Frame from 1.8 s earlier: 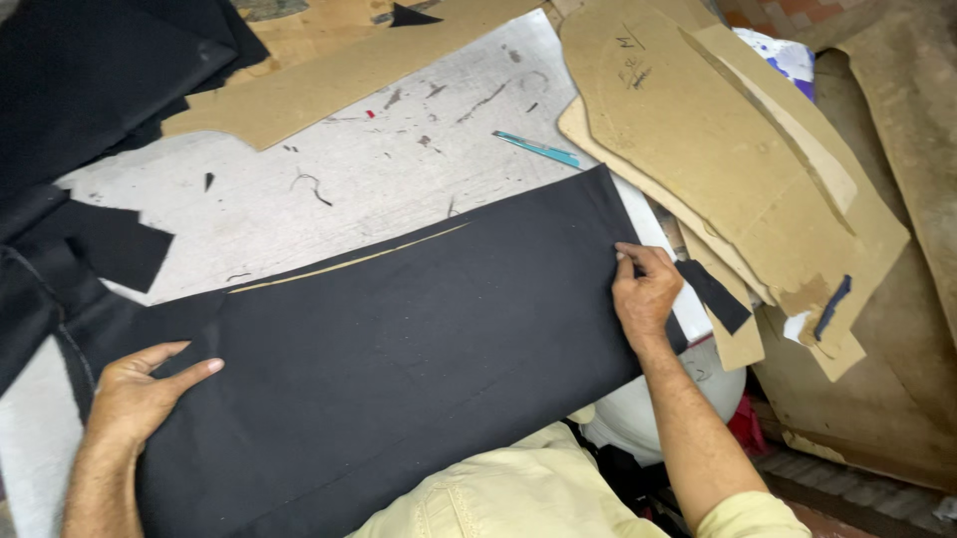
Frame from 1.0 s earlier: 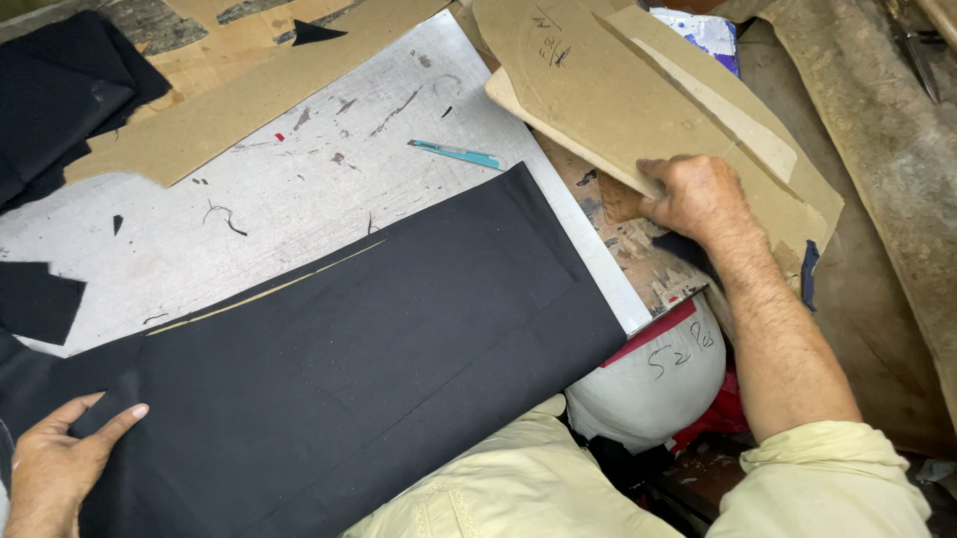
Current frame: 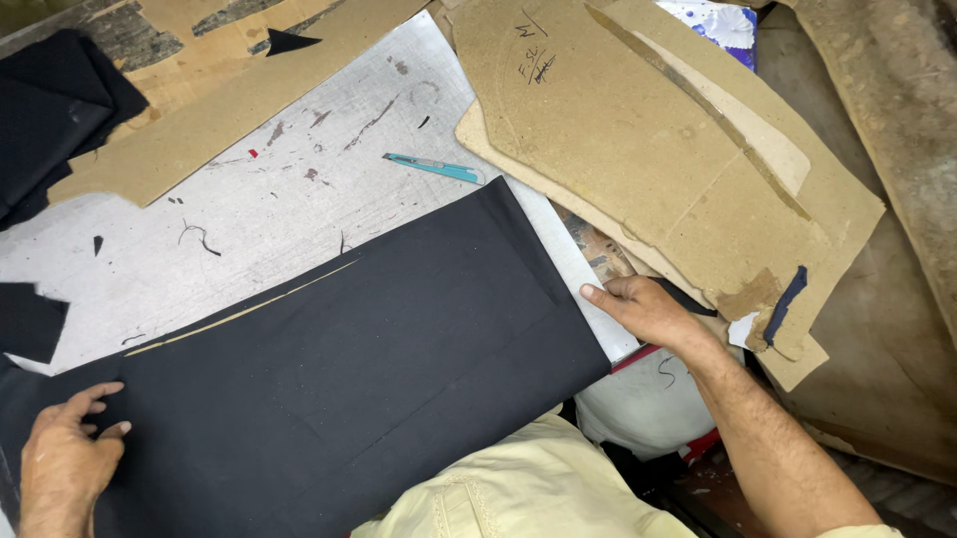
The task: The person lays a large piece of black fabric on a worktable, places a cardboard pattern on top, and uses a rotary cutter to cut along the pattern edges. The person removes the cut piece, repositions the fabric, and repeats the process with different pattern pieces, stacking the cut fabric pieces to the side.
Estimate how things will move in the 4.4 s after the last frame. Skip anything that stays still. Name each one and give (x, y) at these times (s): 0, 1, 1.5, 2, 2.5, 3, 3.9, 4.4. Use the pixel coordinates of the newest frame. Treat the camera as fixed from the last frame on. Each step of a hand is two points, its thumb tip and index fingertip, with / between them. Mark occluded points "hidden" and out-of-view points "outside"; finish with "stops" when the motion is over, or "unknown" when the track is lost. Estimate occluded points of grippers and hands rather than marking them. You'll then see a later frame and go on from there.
white cutting board: (262, 224) (264, 231) (264, 233) (273, 249) stops
black fabric panel: (321, 351) (321, 351) (321, 351) (321, 351) (321, 351) (321, 351) (321, 351) (293, 396)
small white chalk piece: hidden hidden hidden (595, 244) (561, 251) (528, 259) (563, 271) hidden
left hand: (132, 427)/(120, 382) (128, 437)/(119, 390) (120, 447)/(115, 394) (123, 452)/(119, 400) (359, 332)/(352, 307) (522, 293)/(495, 239) (463, 305)/(445, 269) (184, 525)/(130, 514)
right hand: (588, 292)/(603, 292) (597, 226)/(549, 230) (646, 242)/(548, 261) (635, 259)/(604, 244) (606, 247)/(596, 240) (534, 256)/(533, 246) (556, 277)/(561, 262) (403, 356)/(418, 319)

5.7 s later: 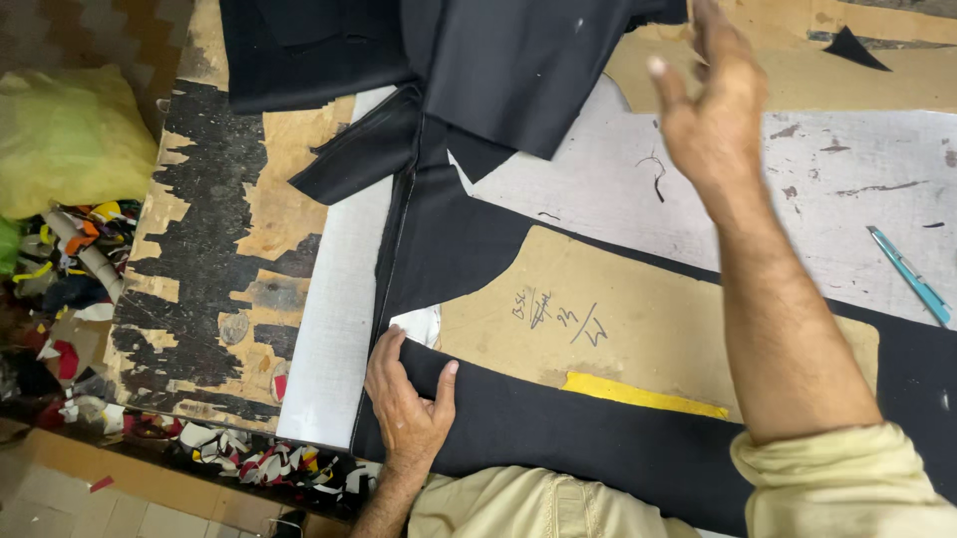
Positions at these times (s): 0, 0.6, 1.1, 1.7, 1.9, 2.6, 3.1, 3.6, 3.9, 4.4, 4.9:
teal utility knife: (912, 276) (843, 251) (784, 229) (442, 304) (444, 300) (568, 206) (422, 207) (378, 215) (377, 252) hidden hidden
left hand: (455, 365)/(402, 331) (461, 356)/(441, 319) (464, 355)/(441, 318) (469, 369)/(449, 344) (469, 369)/(447, 341) (485, 380)/(448, 341) (480, 365)/(444, 331) stops
right hand: (663, 75)/(695, 22) (800, 284)/(802, 275) (779, 188)/(765, 188) (422, 316)/(407, 304) (427, 322)/(408, 308) (575, 246)/(549, 243) (445, 233)/(400, 188) (396, 232)/(384, 215) (408, 264)/(389, 252) (426, 307)/(418, 303) (512, 272)/(497, 255)

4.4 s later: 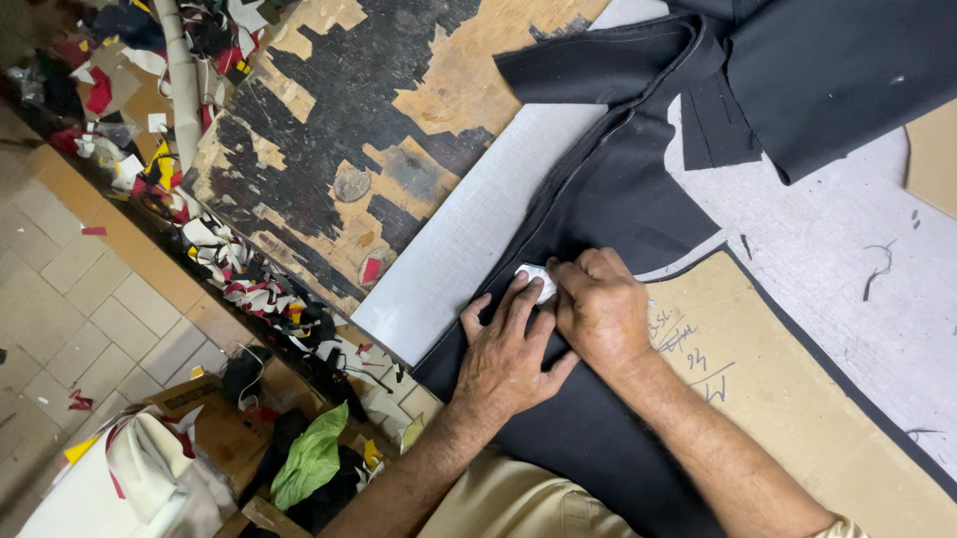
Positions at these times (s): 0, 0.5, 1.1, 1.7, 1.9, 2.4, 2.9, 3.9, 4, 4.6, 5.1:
teal utility knife: hidden hidden (552, 162) (597, 297) (601, 295) (609, 289) (737, 299) outside outside outside (746, 501)
left hand: (573, 355)/(549, 306) (579, 353)/(552, 299) (580, 350)/(554, 297) (575, 331)/(546, 279) (569, 325)/(544, 279) (569, 329)/(538, 277) (584, 325)/(543, 276) (715, 328)/(707, 258) stops
right hand: (559, 276)/(555, 268) (661, 287)/(653, 260) (533, 181)/(536, 158) (597, 304)/(596, 287) (556, 267)/(556, 258) (571, 283)/(565, 251) (729, 318)/(734, 312) outside outside outside (758, 487)/(745, 440)

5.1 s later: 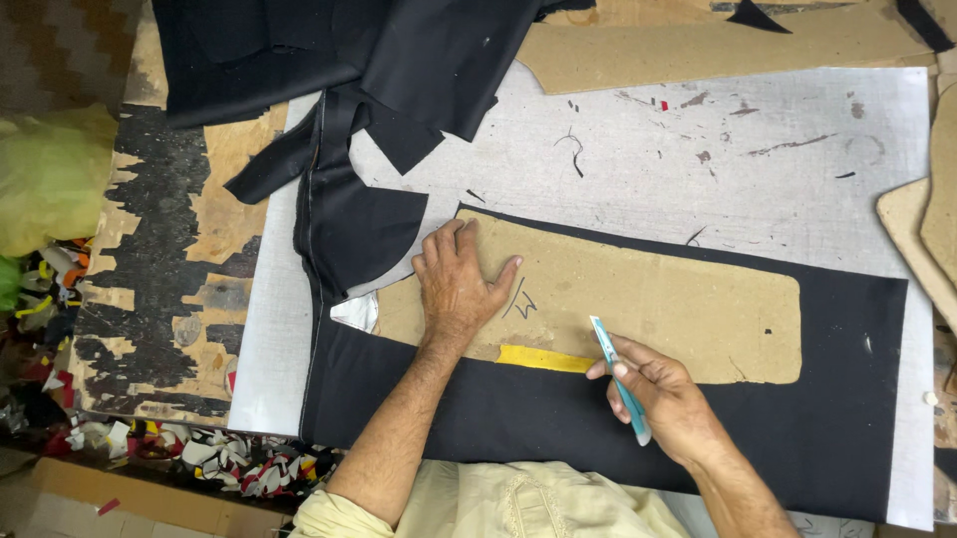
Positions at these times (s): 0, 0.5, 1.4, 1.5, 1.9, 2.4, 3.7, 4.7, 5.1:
teal utility knife: (621, 380) (601, 361) (519, 222) (518, 221) (665, 270) (927, 310) (391, 332) (585, 387) (687, 395)
left hand: (515, 264)/(470, 223) (515, 266)/(470, 226) (517, 275)/(473, 227) (518, 277)/(470, 226) (516, 280)/(462, 231) (487, 279)/(439, 238) (358, 307)/(383, 305) (434, 309)/(442, 314) (541, 313)/(638, 327)
right hand: (614, 362)/(598, 333) (599, 352)/(584, 329) (484, 219)/(479, 206) (483, 221)/(482, 212) (643, 272)/(627, 254) (895, 304)/(876, 296) (362, 329)/(356, 318) (564, 392)/(543, 371) (653, 409)/(635, 382)

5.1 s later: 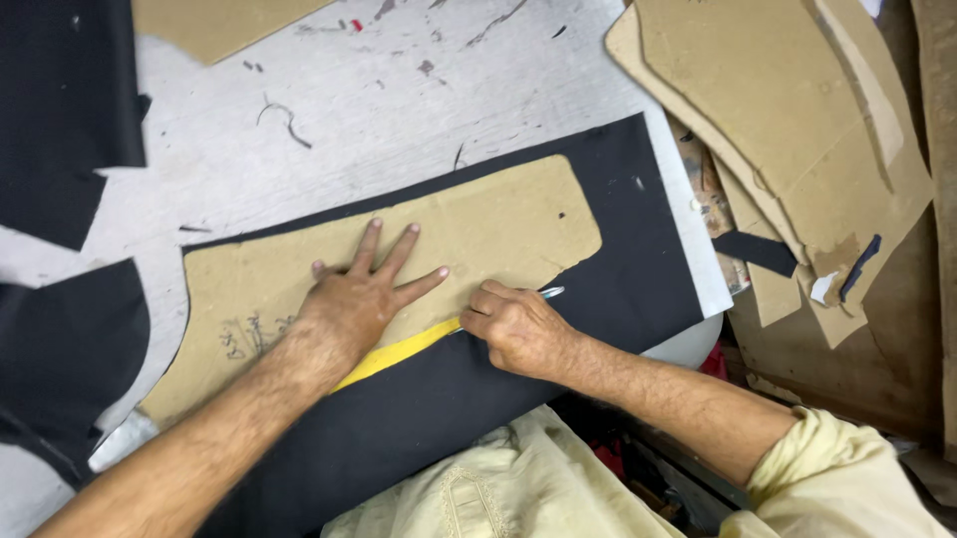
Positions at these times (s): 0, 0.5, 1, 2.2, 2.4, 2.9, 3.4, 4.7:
teal utility knife: (516, 306) (720, 209) (604, 245) (646, 199) (615, 169) hidden hidden (663, 223)
cardboard pattern with yellow tape: (374, 291) (374, 291) (371, 291) (442, 261) (442, 261) (442, 261) (442, 261) (425, 262)
left hand: (343, 310)/(444, 270) (318, 320)/(421, 287) (218, 376)/(141, 353) (449, 278)/(441, 248) (578, 223)/(583, 181) (585, 197)/(584, 154) (582, 195)/(582, 151) (267, 386)/(195, 363)
right hand: (495, 336)/(468, 321) (697, 226)/(670, 217) (577, 246)/(591, 216) (642, 215)/(640, 193) (606, 174)/(614, 145) (607, 189)/(604, 170) (637, 270)/(634, 246) (611, 188)/(632, 190)

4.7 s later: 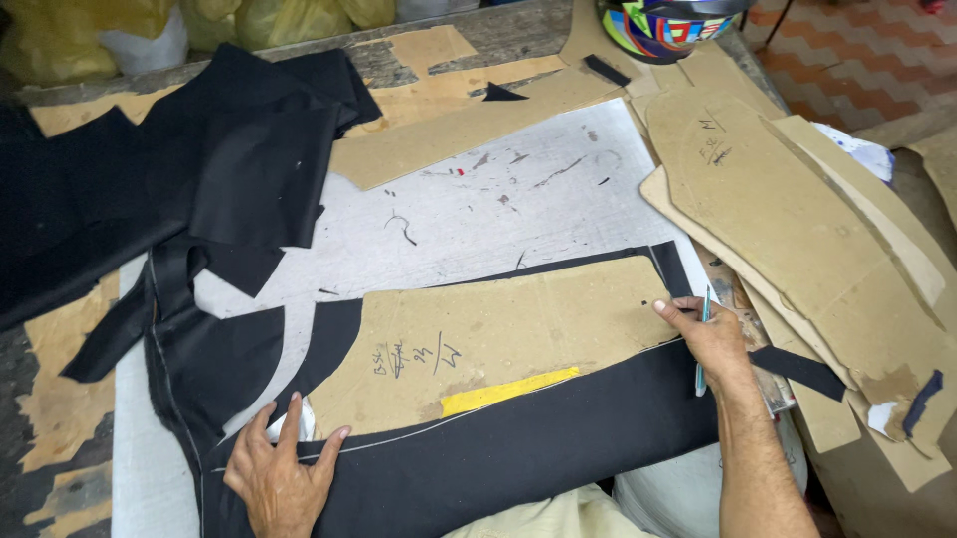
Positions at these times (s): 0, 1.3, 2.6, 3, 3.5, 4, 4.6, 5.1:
teal utility knife: (704, 338) (657, 279) (698, 255) (712, 265) (676, 322) (631, 322) (449, 339) (473, 315)
cardboard pattern with yellow tape: (490, 344) (738, 173) (738, 173) (738, 173) (738, 173) (738, 173) hidden hidden
large black fabric sheet: (501, 463) (501, 463) (501, 463) (501, 463) (501, 463) (501, 463) (501, 463) (483, 451)
black fabric panel with curved end: hidden (482, 350) (482, 350) (482, 350) (482, 350) (446, 352) (358, 381) (382, 355)
thin black fabric strip: hidden (530, 278) (536, 230) (513, 207) (232, 360) (190, 386) stops
left hand: (346, 436)/(299, 405) (528, 287)/(518, 278) (546, 226)/(539, 222) (521, 212)/(516, 205) (184, 397)/(160, 404) (322, 465)/(270, 434) (331, 462)/(214, 446) (273, 459)/(187, 432)
right hand: (653, 303)/(675, 307) (656, 294)/(652, 272) (673, 266)/(651, 263) (689, 271)/(665, 257) (642, 322)/(671, 295) (593, 322)/(606, 320) (416, 365)/(445, 337) (446, 333)/(463, 327)

